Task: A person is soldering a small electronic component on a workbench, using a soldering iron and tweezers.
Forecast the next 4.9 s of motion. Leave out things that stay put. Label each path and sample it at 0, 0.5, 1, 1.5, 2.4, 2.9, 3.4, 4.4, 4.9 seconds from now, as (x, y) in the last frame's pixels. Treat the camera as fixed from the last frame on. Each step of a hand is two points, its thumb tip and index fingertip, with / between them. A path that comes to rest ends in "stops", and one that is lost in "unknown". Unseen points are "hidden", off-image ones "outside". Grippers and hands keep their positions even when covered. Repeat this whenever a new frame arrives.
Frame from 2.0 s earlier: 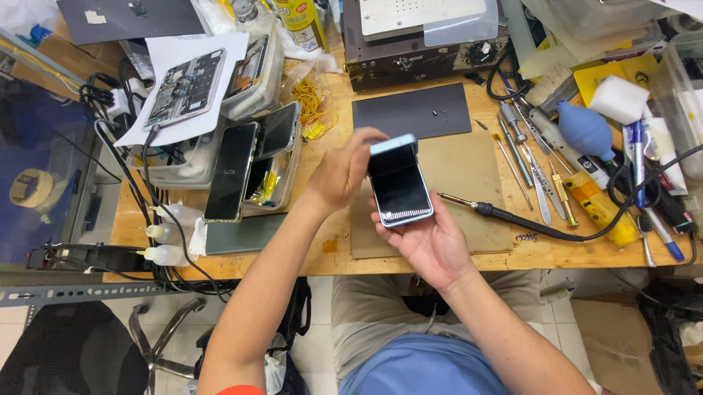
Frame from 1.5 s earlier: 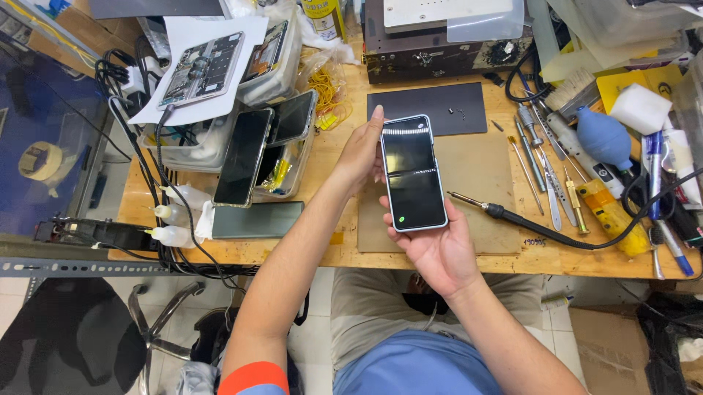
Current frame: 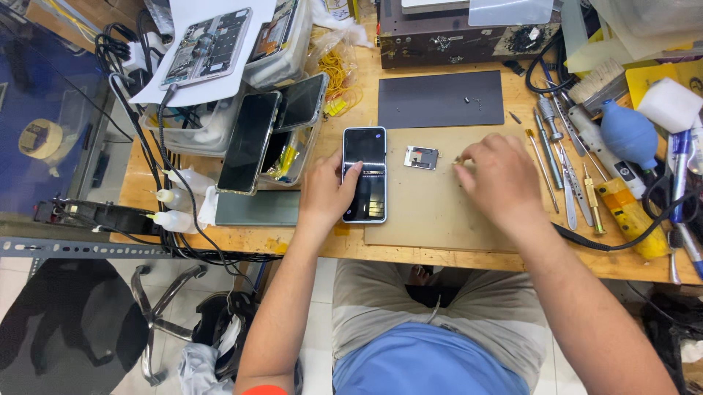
brass soldering tip block: (459, 160) (465, 159) (471, 158) (477, 157) (451, 166) (448, 185) (452, 187) (452, 187) (447, 179)
left hand: (362, 169)/(351, 156) (389, 195)/(344, 142) (372, 201)/(332, 157) (415, 167)/(418, 145) (452, 178)/(456, 162) (442, 204)/(456, 174) (446, 196)/(458, 160) (445, 198)/(462, 164) (445, 194)/(446, 173)
right hand: (460, 176)/(466, 167) (424, 162)/(422, 152) (412, 127)/(416, 128) (462, 107)/(468, 110) (517, 219)/(520, 201) (516, 227)/(523, 211) (508, 226)/(514, 211) (510, 229)/(513, 213) (518, 224)/(524, 209)

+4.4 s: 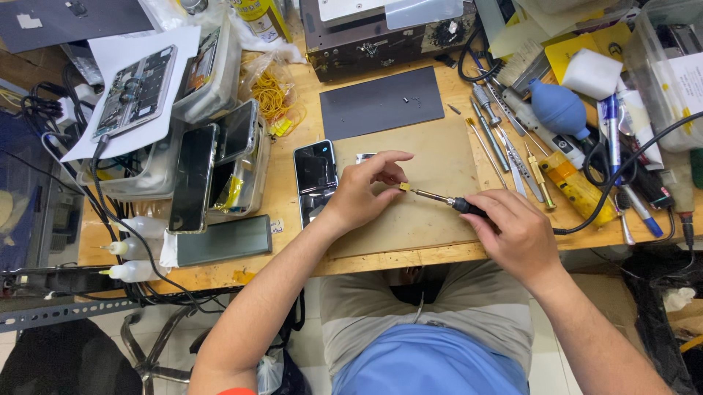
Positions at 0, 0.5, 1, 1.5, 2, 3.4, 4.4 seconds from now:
left hand: (401, 198)/(409, 163) (401, 194)/(398, 173) (404, 194)/(405, 172) (407, 198)/(411, 179) (410, 201)/(415, 185) (406, 198)/(412, 188) (382, 151)/(400, 150)

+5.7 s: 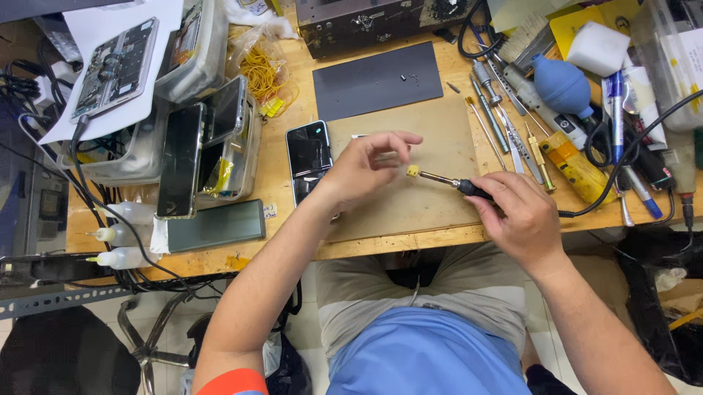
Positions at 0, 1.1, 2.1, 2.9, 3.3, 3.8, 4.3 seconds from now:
left hand: (404, 177)/(413, 163) (418, 162)/(416, 182) (417, 193)/(423, 163) (354, 169)/(362, 130) (359, 164)/(373, 125) (361, 165)/(376, 116) (373, 171)/(382, 126)
right hand: (471, 198)/(474, 183) (472, 198)/(474, 184) (489, 209)/(496, 180) (456, 197)/(461, 176) (455, 189)/(460, 167) (398, 148)/(393, 141) (398, 147)/(391, 135)

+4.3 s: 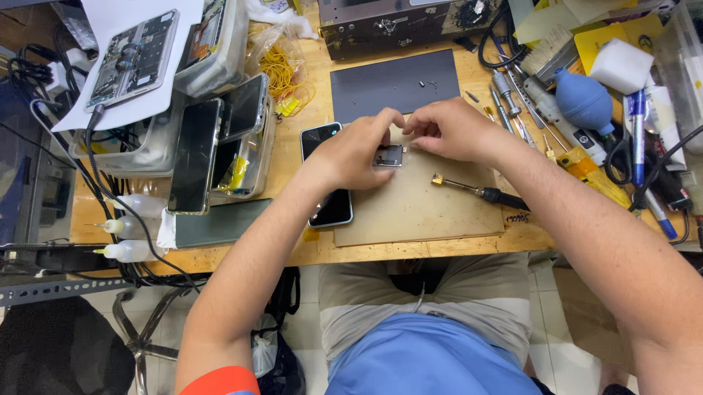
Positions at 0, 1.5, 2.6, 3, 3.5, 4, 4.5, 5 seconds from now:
small black and silver display module: (388, 156) (372, 122) (409, 173) (410, 175) stops
left hand: (389, 175)/(402, 130) (389, 141)/(380, 106) (417, 192)/(410, 166) (418, 194)/(412, 168) (418, 196)/(412, 170) (419, 196)/(412, 169) (421, 201)/(411, 172) (422, 201)/(412, 173)
right hand: (414, 152)/(408, 140) (345, 220)/(340, 205) (426, 171)/(423, 161) (424, 172)/(422, 166) stops

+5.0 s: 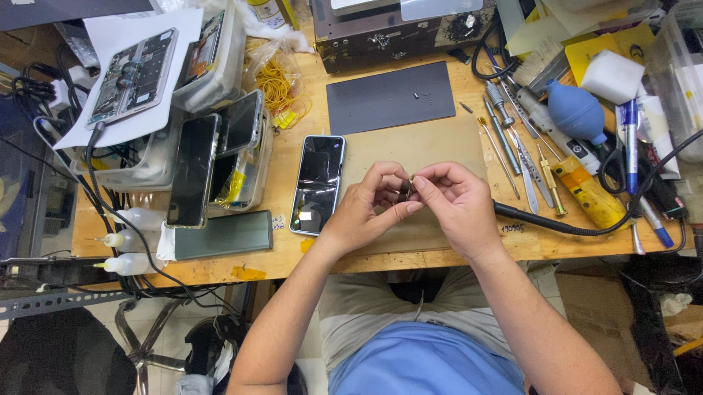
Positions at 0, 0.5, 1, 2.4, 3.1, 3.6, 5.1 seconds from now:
black-handled soldering iron: (500, 207) (500, 207) (500, 207) (500, 207) (500, 207) (500, 207) (487, 199)
left hand: (416, 212)/(406, 184) (417, 212)/(407, 184) (416, 210)/(402, 176) (412, 209)/(409, 182) (393, 194)/(400, 178) (394, 212)/(395, 177) (405, 212)/(396, 183)
right hand: (420, 183)/(419, 177) (421, 180)/(420, 177) (425, 182)/(424, 173) (425, 186)/(434, 169) (425, 188)/(426, 173) (434, 187)/(430, 172) (481, 225)/(482, 190)

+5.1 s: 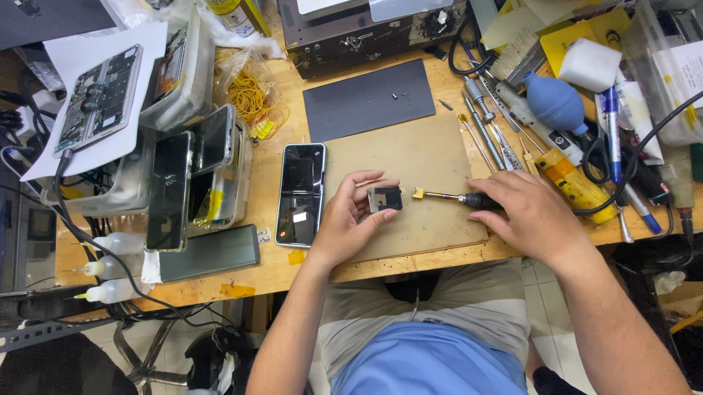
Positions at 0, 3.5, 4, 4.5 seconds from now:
small black and silver display module: (384, 199) hidden (345, 203) (382, 191)
right hand: (472, 223)/(470, 187) outside outside (607, 205)/(602, 186)

